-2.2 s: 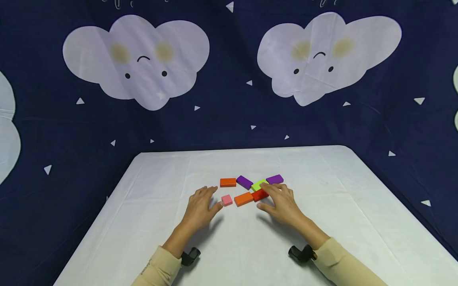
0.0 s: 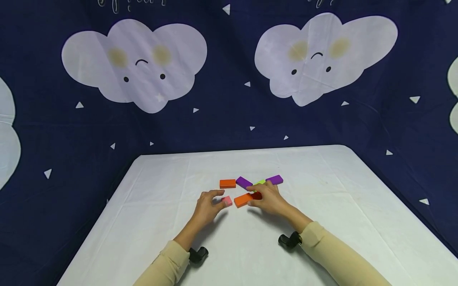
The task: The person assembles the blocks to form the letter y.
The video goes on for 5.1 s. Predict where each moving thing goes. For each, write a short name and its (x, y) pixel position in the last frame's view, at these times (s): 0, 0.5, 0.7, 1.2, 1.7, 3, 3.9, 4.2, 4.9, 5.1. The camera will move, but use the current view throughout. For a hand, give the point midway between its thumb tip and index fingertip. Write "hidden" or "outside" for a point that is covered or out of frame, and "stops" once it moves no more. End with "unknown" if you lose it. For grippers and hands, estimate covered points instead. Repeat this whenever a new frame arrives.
small pink block: (227, 201) (227, 201) (227, 201) (227, 201) (227, 201) (226, 200) (230, 208) (233, 211) (240, 220) (243, 221)
orange rectangular block: (243, 200) (243, 200) (243, 200) (244, 200) (243, 201) (244, 199) (251, 201) (254, 203) (259, 209) (260, 210)
left hand: (226, 198) (227, 199) (227, 199) (228, 200) (227, 202) (225, 201) (229, 209) (232, 213) (240, 221) (243, 223)
right hand: (248, 196) (246, 197) (246, 197) (246, 198) (246, 199) (247, 198) (254, 200) (257, 202) (262, 208) (264, 209)

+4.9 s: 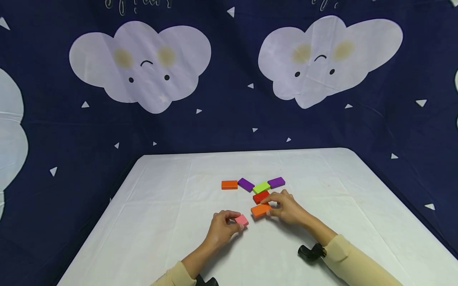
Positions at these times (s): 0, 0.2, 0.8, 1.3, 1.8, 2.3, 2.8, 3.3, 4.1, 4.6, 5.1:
small pink block: (242, 221) (245, 222) (249, 227) (251, 229) stops
orange rectangular block: (260, 211) (262, 212) (263, 218) stops
left hand: (242, 223) (245, 224) (250, 229) (253, 230) (252, 231) (251, 229) (249, 227) (249, 226) (251, 229) stops
right hand: (264, 209) (266, 211) (267, 216) (268, 219) (268, 219) (267, 218) (268, 212) (268, 213) (267, 217) stops

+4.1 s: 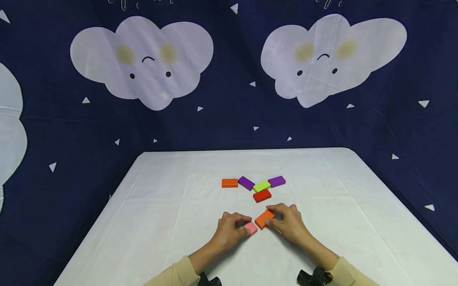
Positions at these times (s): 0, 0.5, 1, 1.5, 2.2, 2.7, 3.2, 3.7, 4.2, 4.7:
left hand: (251, 227) (252, 228) (254, 227) (255, 227) (255, 228) (255, 228) (255, 227) (252, 222) (254, 219) (259, 220)
right hand: (268, 216) (266, 215) (265, 214) (264, 214) (264, 215) (264, 215) (264, 215) (267, 209) (269, 202) (269, 196)

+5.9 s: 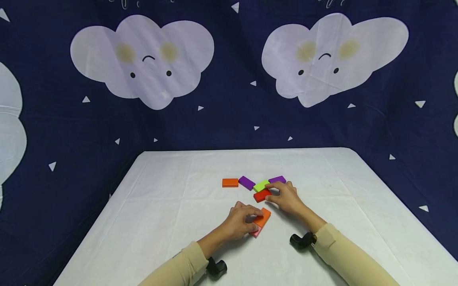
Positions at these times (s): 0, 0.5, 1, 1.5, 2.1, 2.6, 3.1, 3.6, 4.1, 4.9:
red rectangular block: (263, 195) (262, 196) (263, 195) (263, 195) (264, 195) (268, 194) (272, 197) (274, 204) stops
right hand: (267, 193) (266, 193) (266, 194) (266, 194) (267, 194) (272, 192) (276, 196) (278, 201) stops

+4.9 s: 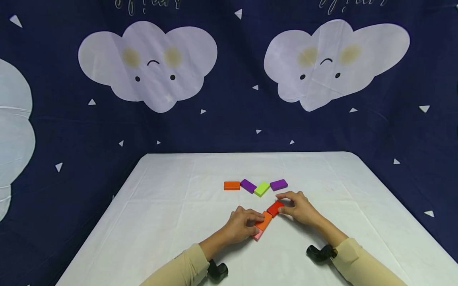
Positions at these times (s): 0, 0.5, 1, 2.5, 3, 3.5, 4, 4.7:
right hand: (279, 204) (279, 204) (279, 206) (275, 205) (274, 205) (274, 205) (275, 203) (269, 211)

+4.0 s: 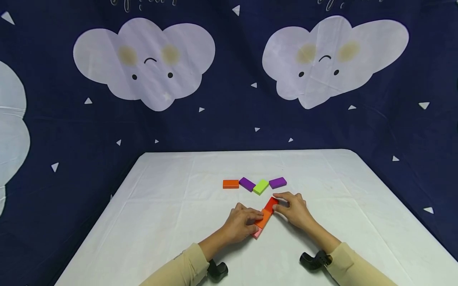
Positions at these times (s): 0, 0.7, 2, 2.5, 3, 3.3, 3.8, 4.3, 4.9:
left hand: (261, 223) (247, 212) (237, 186) (243, 179) (246, 181) (247, 181) (247, 183) (246, 184) (239, 180)
right hand: (274, 201) (268, 209) (265, 214) stops

